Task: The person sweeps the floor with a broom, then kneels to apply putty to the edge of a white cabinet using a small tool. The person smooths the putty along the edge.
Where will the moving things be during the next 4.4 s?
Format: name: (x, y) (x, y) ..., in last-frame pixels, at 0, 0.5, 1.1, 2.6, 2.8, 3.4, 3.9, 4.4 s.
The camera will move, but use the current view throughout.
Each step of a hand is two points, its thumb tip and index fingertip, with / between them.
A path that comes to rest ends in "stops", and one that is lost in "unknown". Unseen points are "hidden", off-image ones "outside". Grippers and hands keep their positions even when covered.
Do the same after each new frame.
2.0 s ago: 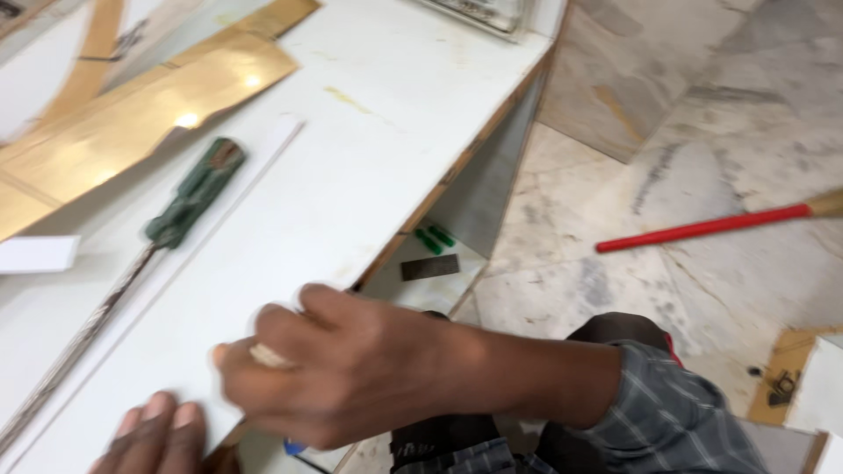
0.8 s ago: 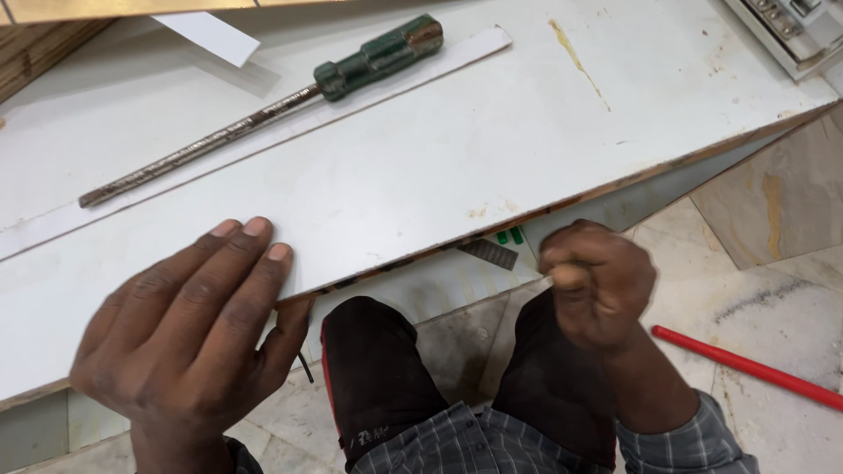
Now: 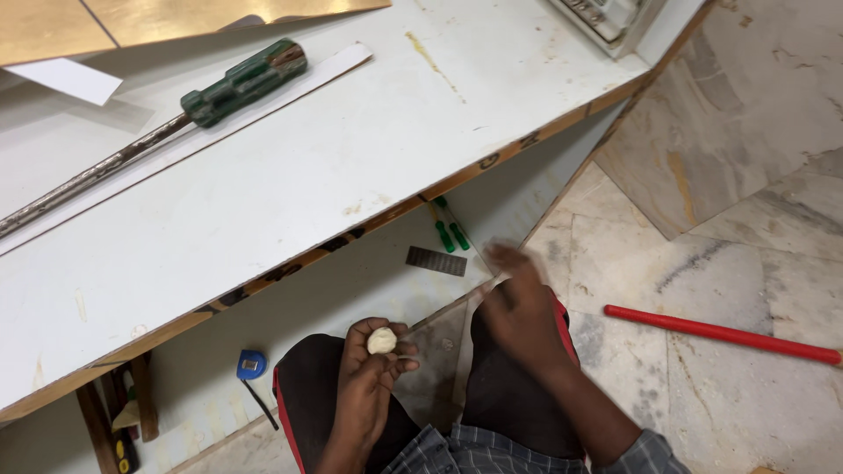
small off-white lump (putty or wadded tape): (382, 341) (443, 274) (514, 197) hidden hidden hidden hidden hidden
left hand: (393, 356)/(388, 322) (498, 240)/(498, 216) (542, 183)/(510, 153) (565, 190)/(502, 156) (569, 188)/(507, 147) (575, 182)/(508, 148) (572, 187)/(512, 147) (573, 187)/(515, 153)
right hand: (488, 292)/(494, 258) (547, 184)/(563, 164) (540, 183)/(545, 156) (555, 172)/(534, 165) (537, 164)/(520, 161) (534, 163)/(521, 155) stops

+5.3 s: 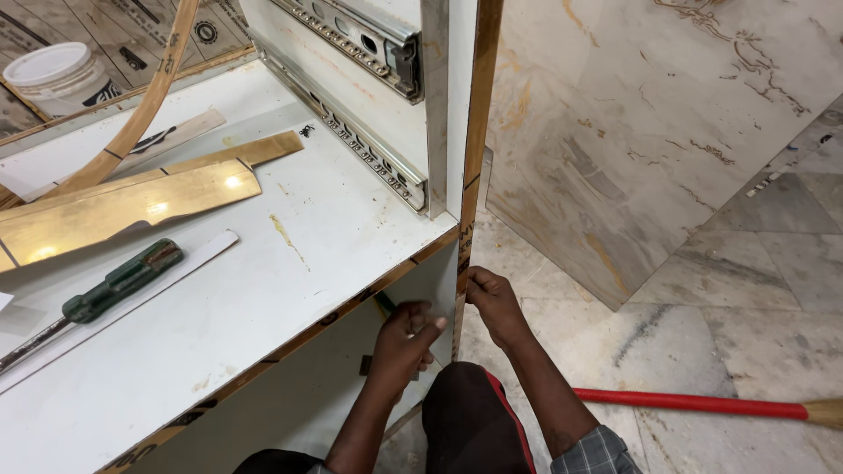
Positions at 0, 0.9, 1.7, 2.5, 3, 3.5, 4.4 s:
small off-white lump (putty or wadded tape): hidden hidden (381, 373) (412, 378) hidden hidden hidden
left hand: (440, 322)/(427, 308) (341, 373)/(365, 358) (371, 368)/(378, 355) (401, 373)/(381, 362) unknown
right hand: (462, 278)/(450, 276) (358, 403)/(350, 387) (396, 368)/(394, 374) (422, 370)/(422, 368) unknown

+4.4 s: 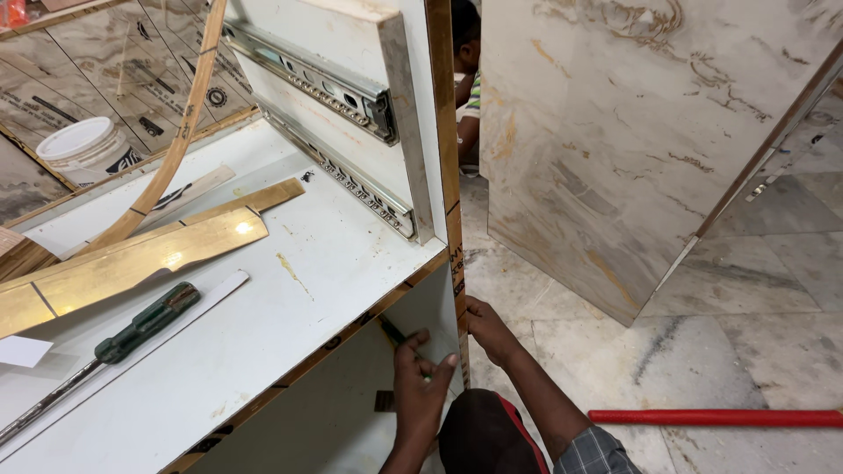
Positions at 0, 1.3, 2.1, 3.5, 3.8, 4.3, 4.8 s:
left hand: (452, 358)/(424, 336) (465, 318)/(427, 300) (463, 319)/(420, 293) (464, 317)/(429, 306) (440, 320)/(418, 292) (391, 362)/(409, 365) (408, 392)/(411, 382)
right hand: (454, 321)/(441, 307) (455, 309)/(437, 297) (457, 319)/(440, 303) (478, 311)/(474, 317) (484, 323)/(476, 303) (481, 359)/(478, 349) (429, 386)/(447, 339)

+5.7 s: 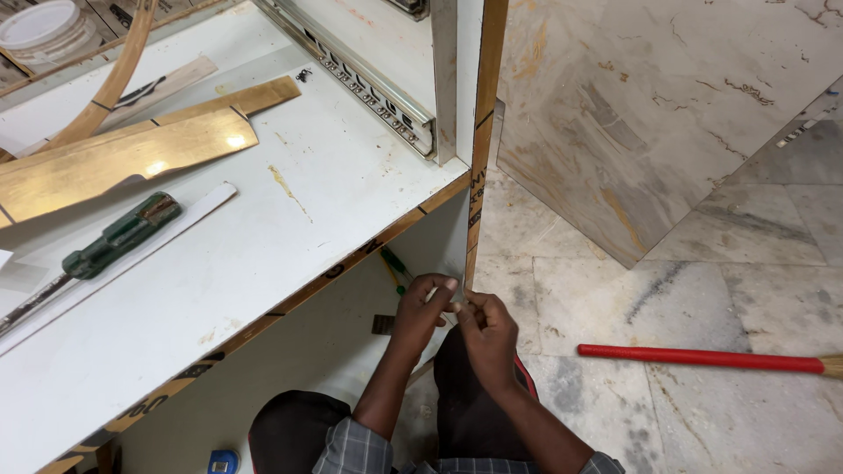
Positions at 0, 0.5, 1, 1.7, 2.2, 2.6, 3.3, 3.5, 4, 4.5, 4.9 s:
small off-white lump (putty or wadded tape): (404, 327) (404, 326) (409, 320) (429, 321) (433, 342) (440, 338) (430, 292) (427, 290) (424, 285) (432, 280) (435, 291)
left hand: (449, 282)/(451, 283) (369, 305)/(407, 309) (380, 309)/(414, 302) (408, 309)/(423, 312) (417, 323)/(432, 323) (446, 336)/(450, 321) (444, 280)/(433, 260) (442, 281)/(435, 263) (441, 273)/(439, 268) (443, 277)/(438, 272) (462, 308)/(452, 307)
right hand: (458, 307)/(463, 295) (433, 333)/(430, 334) (434, 318)/(433, 327) (444, 323)/(436, 324) (442, 351)/(443, 334) (455, 337)/(452, 321) (448, 342)/(446, 325) (447, 341)/(443, 326) (441, 343)/(435, 337) (441, 346)/(433, 336) (456, 320)/(473, 283)

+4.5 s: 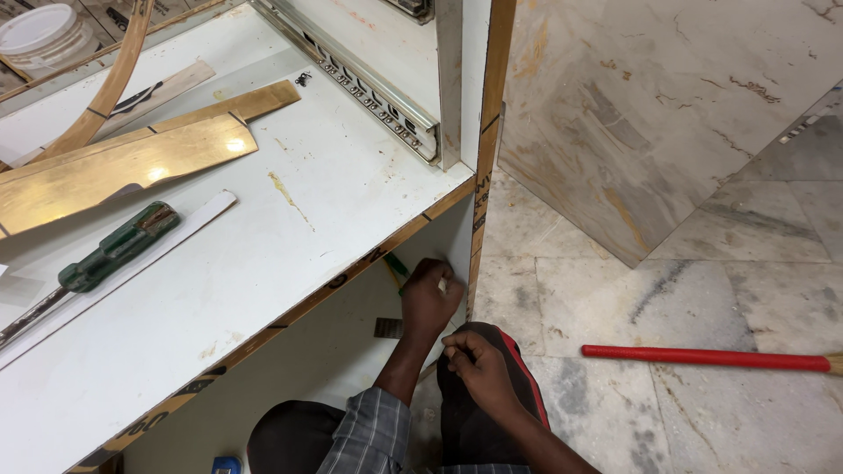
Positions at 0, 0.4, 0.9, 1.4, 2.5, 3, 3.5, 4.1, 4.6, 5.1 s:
small off-white lump (putty or wadded tape): (443, 284) (447, 296) (452, 312) (446, 302) (460, 335) (463, 338) (457, 347) (449, 342) (447, 338) (438, 298)
left hand: (454, 281)/(449, 276) (474, 314)/(464, 312) (474, 302)/(460, 300) (469, 306)/(458, 295) (476, 351)/(471, 311) (453, 328)/(467, 334) (452, 341)/(457, 337) (453, 345)/(453, 335) (451, 335)/(455, 331) (451, 289)/(443, 275)
right hand: (452, 352)/(444, 341) (468, 325)/(485, 288) (477, 295)/(477, 292) (499, 254)/(500, 257) (477, 335)/(472, 321) (462, 355)/(465, 325) (462, 357)/(458, 337) (458, 350)/(449, 338) (460, 351)/(452, 328) (466, 299)/(475, 277)

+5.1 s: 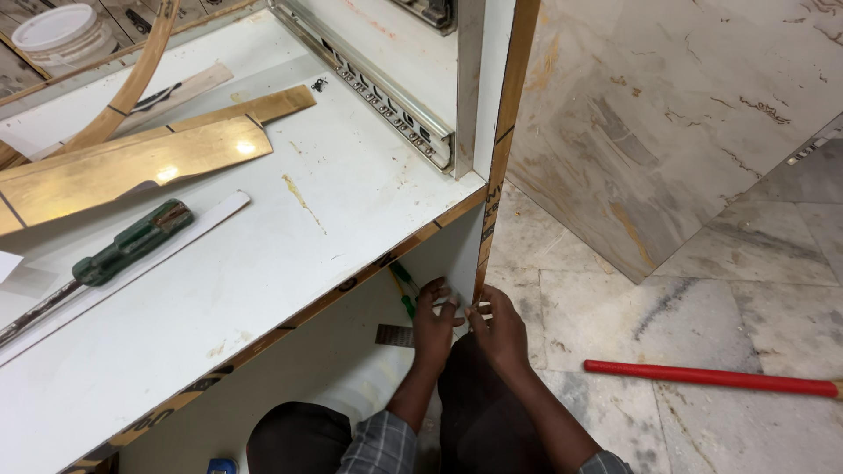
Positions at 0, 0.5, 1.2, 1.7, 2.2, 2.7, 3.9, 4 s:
small off-white lump (putty or wadded tape): (440, 308) (443, 308) (442, 308) (444, 320) (445, 332) (447, 343) stops
left hand: (453, 300)/(445, 285) (459, 295)/(450, 285) (457, 298)/(449, 289) (458, 308)/(453, 304) (479, 339)/(472, 338) (463, 337)/(450, 331) (463, 348)/(460, 337) (457, 346)/(458, 338)
right hand: (468, 310)/(478, 288) (466, 305)/(476, 296) (466, 306)/(476, 299) (476, 322)/(492, 295) (468, 312)/(474, 316) (484, 313)/(489, 312) (500, 278)/(494, 270) (516, 299)/(508, 289)

